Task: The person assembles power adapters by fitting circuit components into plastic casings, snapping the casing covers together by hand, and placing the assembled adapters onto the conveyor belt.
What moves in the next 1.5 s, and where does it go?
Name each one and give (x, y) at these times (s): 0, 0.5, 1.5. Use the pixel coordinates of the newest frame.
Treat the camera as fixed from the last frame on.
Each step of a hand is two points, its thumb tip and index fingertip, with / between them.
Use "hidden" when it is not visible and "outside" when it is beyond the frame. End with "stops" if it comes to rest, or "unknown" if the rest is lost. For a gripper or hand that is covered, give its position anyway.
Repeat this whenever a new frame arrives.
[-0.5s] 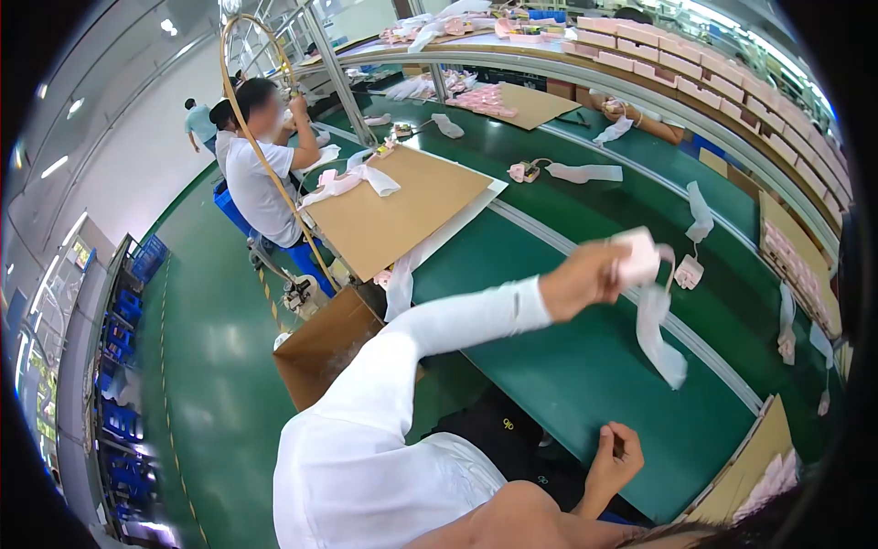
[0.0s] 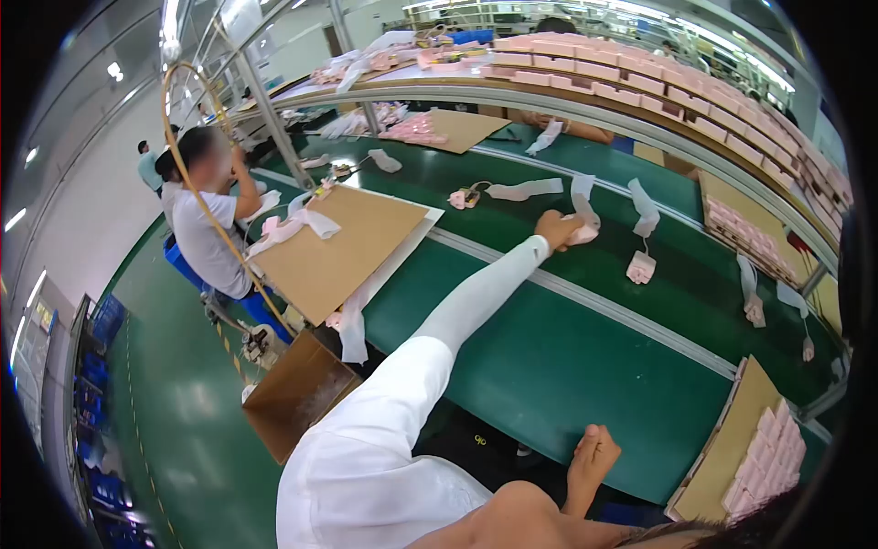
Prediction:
left hand: (583, 221)/(571, 226) (642, 269)/(629, 254) (651, 284)/(643, 260)
right hand: (590, 424)/(586, 448) (582, 421)/(578, 430) (575, 426)/(575, 444)

